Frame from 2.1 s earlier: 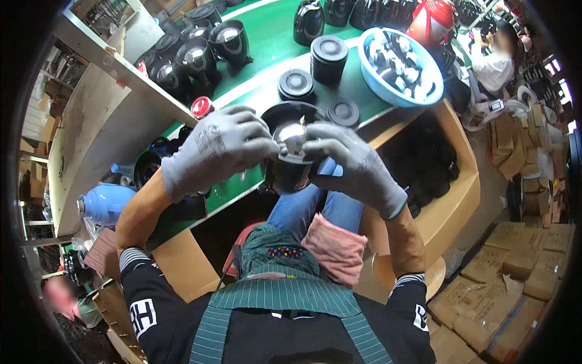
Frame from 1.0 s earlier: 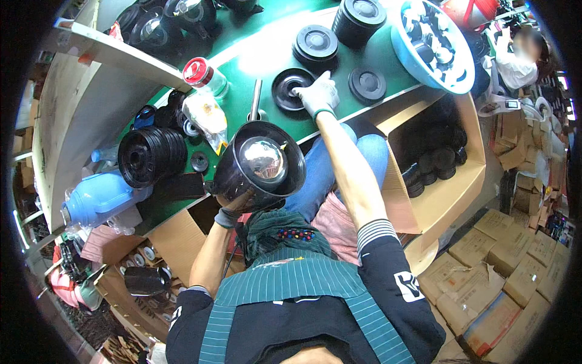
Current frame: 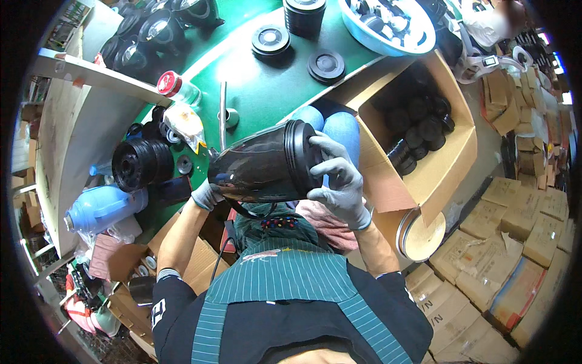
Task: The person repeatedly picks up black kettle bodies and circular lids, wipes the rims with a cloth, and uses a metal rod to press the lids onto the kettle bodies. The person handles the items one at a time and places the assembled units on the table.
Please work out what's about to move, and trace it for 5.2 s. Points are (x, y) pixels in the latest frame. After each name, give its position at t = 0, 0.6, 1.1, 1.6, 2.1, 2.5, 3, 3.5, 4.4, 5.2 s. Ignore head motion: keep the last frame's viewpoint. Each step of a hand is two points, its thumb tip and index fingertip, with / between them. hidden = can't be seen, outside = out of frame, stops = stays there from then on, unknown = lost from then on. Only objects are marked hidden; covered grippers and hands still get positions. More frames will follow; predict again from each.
black kettle body: (257, 166) (261, 162) (266, 165) (278, 171) (278, 171) (279, 174) (279, 182) (325, 183) (307, 204) (307, 204)
round black lid: (306, 159) (313, 159) (330, 164) (343, 161) (338, 164) (341, 168) (341, 182) (373, 161) (304, 194) (304, 194)
metal T-handle rod tool: (225, 116) (225, 116) (225, 116) (225, 116) (225, 116) (225, 116) (225, 116) (225, 116) (326, 170) (320, 180)
left hand: (243, 186)/(251, 162) (235, 174)/(242, 154) (227, 174)/(237, 155) (243, 160)/(241, 137) (243, 163)/(244, 138) (243, 168)/(244, 143) (245, 174)/(247, 147) (287, 188)/(288, 166) (318, 181)/(333, 154) (341, 138)/(331, 159)
right hand: (303, 201)/(312, 173) (322, 203)/(328, 163) (327, 209)/(342, 137) (337, 161)/(341, 116) (331, 163)/(325, 132) (348, 169)/(332, 130) (345, 170)/(333, 141) (378, 151)/(358, 130) (372, 142)/(357, 132) (323, 254)/(331, 249)

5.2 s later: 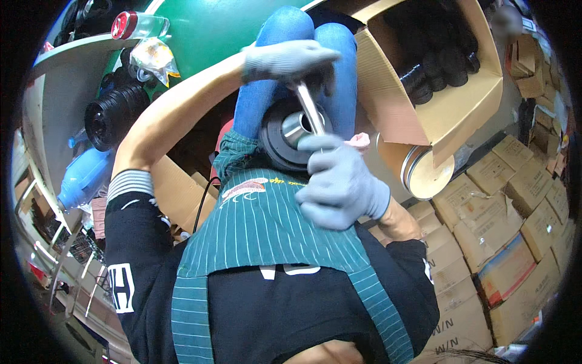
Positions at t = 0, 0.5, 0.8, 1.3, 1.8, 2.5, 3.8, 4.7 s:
black kettle body: (293, 146) (293, 146) (292, 137) (290, 45) hidden hidden hidden hidden
round black lid: (293, 135) (293, 135) (297, 118) (367, 26) hidden hidden hidden hidden
metal T-handle rod tool: (307, 111) (300, 91) (210, 25) (205, 33) stops
black kettle body: hidden hidden hidden hidden hidden hidden (197, 82) (229, 90)
round black lid: outside outside outside outside outside outside outside (265, 82)
left hand: (341, 56)/(329, 81) (361, 31)/(353, 59) (206, 45)/(203, 35) (254, 106)/(227, 74) unknown
right hand: (309, 207)/(320, 200) (282, 198)/(271, 155) (296, 160)/(315, 101) (388, 50)/(348, 32) (330, 39)/(294, 40) (283, 37)/(277, 13) outside (272, 145)/(253, 70)

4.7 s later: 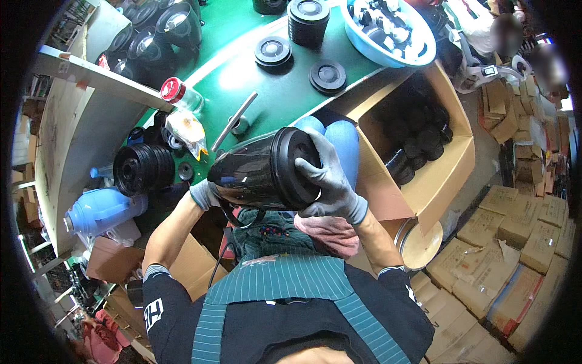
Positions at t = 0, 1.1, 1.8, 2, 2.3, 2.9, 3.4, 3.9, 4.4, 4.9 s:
black kettle body: (253, 173) (268, 180) (274, 181) (275, 174) (276, 184) (281, 183) (279, 188) (282, 191) (285, 187) (333, 193)
round black lid: (296, 168) (331, 176) (337, 185) (352, 188) (325, 202) (344, 185) (339, 187) (341, 189) (350, 195) (353, 167)
left hand: (245, 189)/(258, 171) (234, 177)/(241, 157) (242, 176)/(240, 147) (248, 189)/(256, 167) (252, 186)/(267, 164) (250, 187)/(257, 159) (245, 185)/(250, 163) (247, 189)/(247, 160) (249, 186)/(251, 156) (277, 198)/(290, 172)
right hand: (294, 216)/(290, 159) (336, 174)/(317, 156) (345, 201)/(349, 141) (359, 227)/(362, 148) (322, 243)/(331, 170) (344, 204)/(340, 153) (331, 198)/(328, 151) (337, 184)/(334, 145) (353, 196)/(338, 153) (341, 186)/(339, 154)

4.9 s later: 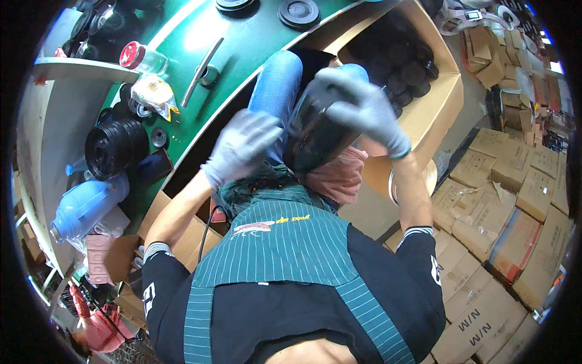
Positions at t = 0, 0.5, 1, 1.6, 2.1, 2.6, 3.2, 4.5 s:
metal T-handle rod tool: (204, 73) (285, 72) (297, 90) (296, 118) (301, 112) (298, 115) (295, 118) (205, 67)
black kettle body: (320, 127) (292, 153) (292, 153) (292, 153) (292, 153) (292, 153) (292, 153) (290, 158)
round black lid: (338, 93) (290, 143) (290, 143) (290, 143) (290, 143) (290, 143) (290, 143) (293, 136)
left hand: (259, 144)/(267, 110) (266, 87)/(269, 62) (329, 159)/(321, 99) (313, 76)/(315, 95) (353, 77)/(361, 73) (311, 126)/(292, 124) (296, 112)/(278, 112) (206, 84)/(192, 83)
right hand: (327, 114)/(320, 80) (386, 82)/(348, 57) (289, 59)/(262, 58) (330, 196)/(330, 191) (278, 201)/(252, 181) (321, 42)/(274, 41) (295, 94)/(298, 94) (294, 172)/(300, 135)

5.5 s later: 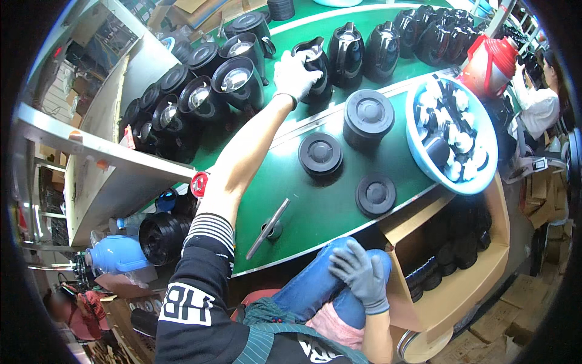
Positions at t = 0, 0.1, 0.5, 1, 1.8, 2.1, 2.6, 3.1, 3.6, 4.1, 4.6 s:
metal T-handle rod tool: (269, 228) (269, 228) (269, 228) (269, 228) (269, 228) (269, 228) (294, 224) (343, 327) (322, 332) (331, 327) (269, 208)
black kettle with fitted lid: (253, 32) (253, 32) (267, 34) (268, 31) (318, 339) (318, 341) (335, 350) (335, 350) (335, 350) (335, 350) (315, 333)
left hand: (319, 76)/(307, 56) (322, 70)/(309, 50) (262, 29)/(245, 17) (265, 22)/(263, 10) (302, 349)/(341, 323) (319, 337)/(339, 320) (286, 240)/(289, 218) (332, 351)/(355, 319) (345, 285)/(342, 292) (377, 287)/(367, 289) (267, 216)/(252, 198)
right hand: (377, 256)/(348, 243) (376, 256)/(347, 244) (378, 258)/(346, 249) (375, 256)/(343, 248) (362, 303)/(369, 285) (372, 313)/(375, 291) (390, 313)/(385, 287) (381, 296)/(369, 292) outside outside/(296, 361) (311, 351)/(340, 319)

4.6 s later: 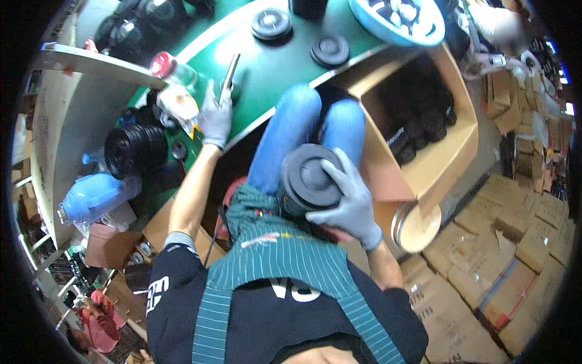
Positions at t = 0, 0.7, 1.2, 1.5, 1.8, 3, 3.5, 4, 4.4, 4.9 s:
black kettle with fitted lid: (309, 184) outside outside outside stops
black kettle body: outside outside outside outside outside (233, 124) (214, 133) (232, 137) (246, 147) (255, 148)
round black lid: (271, 23) (271, 23) (271, 23) (271, 23) (271, 23) (271, 23) (277, 24) (274, 111) (311, 143) (326, 156)
left hand: (228, 89)/(211, 80) (229, 8)/outside outside outside outside (218, 137)/(215, 115) (215, 148)/(214, 133) (228, 146)/(232, 130) (242, 156)/(249, 143) (246, 156)/(253, 143)
right hand: (311, 214)/(330, 159) (332, 71)/(299, 69) (353, 107)/(318, 103) (354, 109)/(317, 103) (351, 106)/(315, 101) (269, 154)/(272, 132) (257, 39)/(276, 11) (272, 163)/(266, 94) (299, 199)/(306, 128) (312, 215)/(328, 141)

